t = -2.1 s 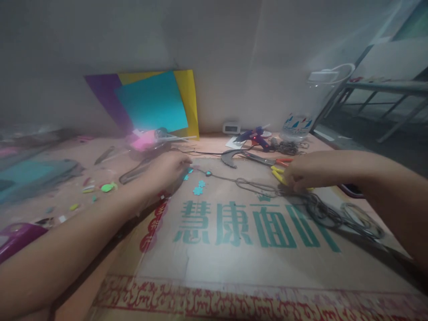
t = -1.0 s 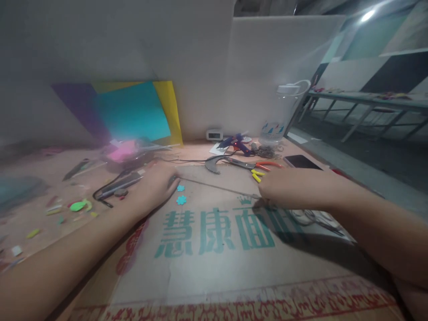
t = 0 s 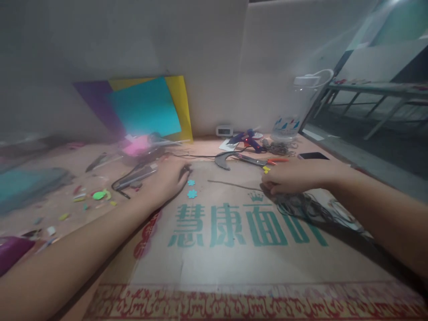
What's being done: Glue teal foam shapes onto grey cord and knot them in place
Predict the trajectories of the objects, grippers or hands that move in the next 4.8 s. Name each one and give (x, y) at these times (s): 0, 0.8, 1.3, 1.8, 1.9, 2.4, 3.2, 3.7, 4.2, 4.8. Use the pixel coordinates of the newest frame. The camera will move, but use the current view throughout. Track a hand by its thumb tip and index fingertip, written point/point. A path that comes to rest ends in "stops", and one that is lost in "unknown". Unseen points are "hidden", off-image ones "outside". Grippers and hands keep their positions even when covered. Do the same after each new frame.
grey cord: (241, 186) (225, 180) (224, 180) (224, 181) (224, 180) (223, 180) (223, 180) (223, 180) (249, 184) (300, 193)
left hand: (187, 172)/(190, 168) (185, 173)/(186, 172) (184, 173)/(187, 171) (184, 172)/(188, 171) (183, 172)/(188, 171) (183, 172)/(189, 171) (183, 170)/(183, 171) (187, 169)/(187, 170) (227, 189)/(226, 192) (221, 180)/(218, 181)
right hand: (269, 192)/(275, 192) (237, 179)/(238, 181) (236, 180)/(238, 182) (236, 180)/(238, 182) (236, 180)/(238, 182) (236, 179)/(238, 181) (236, 180)/(238, 182) (236, 180)/(238, 182) (228, 186)/(228, 187) (227, 178)/(230, 181)

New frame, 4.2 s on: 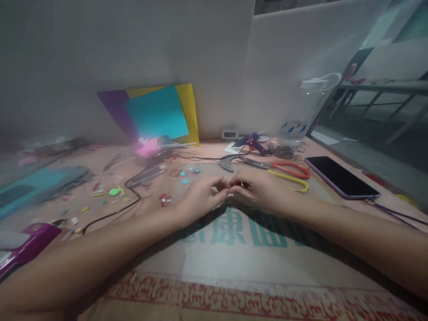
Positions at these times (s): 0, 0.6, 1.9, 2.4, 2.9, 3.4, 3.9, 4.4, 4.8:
grey cord: (252, 187) (301, 197) (295, 196) (221, 181) stops
teal foam heart: (229, 185) (230, 180) (229, 191) (231, 188) (230, 192) (229, 192) stops
left hand: (229, 190)/(228, 193) (224, 182)/(222, 183) (227, 191)/(226, 196) (197, 165)/(198, 165) (198, 172)/(200, 172) (195, 168)/(199, 166) (195, 170)/(198, 172) (196, 173)/(200, 173) (197, 174)/(201, 175)

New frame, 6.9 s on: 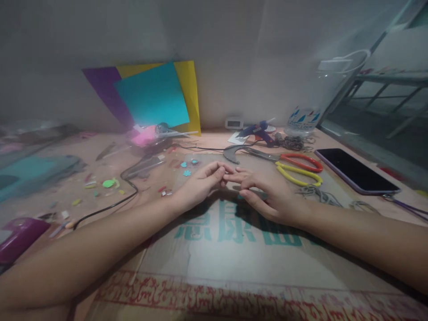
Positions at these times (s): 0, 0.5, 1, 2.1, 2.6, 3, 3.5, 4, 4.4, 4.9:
grey cord: (311, 193) (313, 192) (318, 194) (239, 174) (237, 179) (261, 184) stops
teal foam heart: hidden hidden (237, 185) (233, 181) (230, 176) (236, 182) (237, 176) (234, 179) (228, 171) (229, 171)
left hand: (231, 168)/(232, 175) (235, 174)/(232, 181) (233, 185)/(228, 194) (229, 180)/(229, 189) (228, 174)/(225, 186) (231, 180)/(227, 189) (228, 173)/(228, 182) (230, 179)/(226, 186) (224, 171)/(222, 179) (224, 172)/(221, 178)
right hand: (243, 195)/(240, 197) (241, 190)/(241, 194) (241, 172)/(240, 179) (248, 170)/(240, 170) (247, 164)/(243, 163) (238, 173)/(239, 183) (240, 172)/(241, 178) (242, 169)/(241, 177) (259, 147)/(260, 148) (272, 148)/(270, 135)

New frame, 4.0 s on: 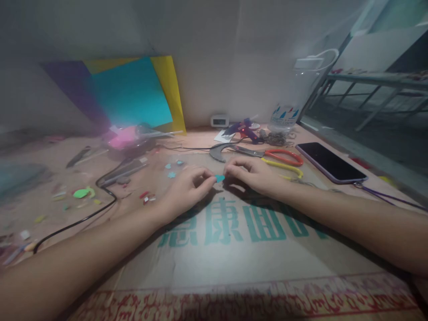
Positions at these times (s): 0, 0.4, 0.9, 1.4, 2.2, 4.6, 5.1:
teal foam heart: (219, 178) (213, 171) (214, 170) (213, 170) (210, 168) stops
blue hot glue gun: (241, 128) (241, 128) (241, 128) (243, 130) (248, 134) (236, 179) (235, 178)
left hand: (216, 179)/(212, 186) (209, 171)/(208, 180) (209, 171)/(207, 178) (207, 171)/(206, 176) (205, 170)/(202, 176) stops
right hand: (227, 167)/(227, 175) (244, 145)/(245, 146) (256, 145)/(254, 132) unknown

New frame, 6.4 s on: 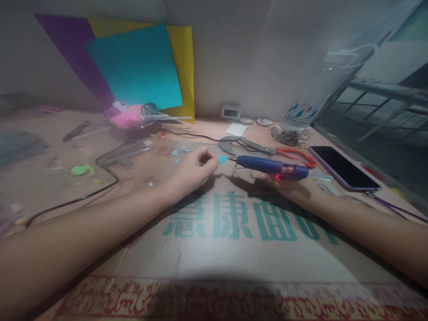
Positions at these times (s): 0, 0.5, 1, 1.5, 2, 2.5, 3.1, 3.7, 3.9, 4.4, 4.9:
grey cord: (253, 177) (253, 177) (253, 177) (253, 177) (253, 177) (253, 177) (253, 177) (253, 177) (253, 177) (234, 171) (233, 166)
blue hot glue gun: (273, 167) (272, 167) (272, 168) (272, 168) (274, 166) (273, 167) (304, 130) (249, 122) stops

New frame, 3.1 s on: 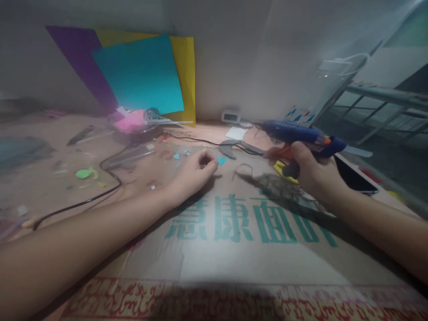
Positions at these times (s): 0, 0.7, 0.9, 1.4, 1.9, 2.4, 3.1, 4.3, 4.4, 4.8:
grey cord: (252, 177) (252, 177) (252, 177) (235, 175) (234, 171) (235, 177) (234, 176) (238, 172) stops
teal foam heart: (221, 160) (224, 163) (224, 163) (223, 162) (226, 166) (226, 168) (228, 171) stops
blue hot glue gun: (301, 136) (249, 127) stops
left hand: (216, 163)/(214, 168) (219, 164)/(214, 170) (219, 164)/(215, 170) (219, 163)/(215, 169) (220, 167)/(216, 172) (221, 169)/(219, 174) (222, 171)/(220, 175) stops
right hand: (288, 144)/(272, 156) (249, 133)/(249, 132) (248, 136)/(253, 135) (237, 173)/(233, 169) (241, 172)/(234, 174) (239, 176)/(231, 177) (240, 173)/(236, 176) (238, 173)/(231, 169) stops

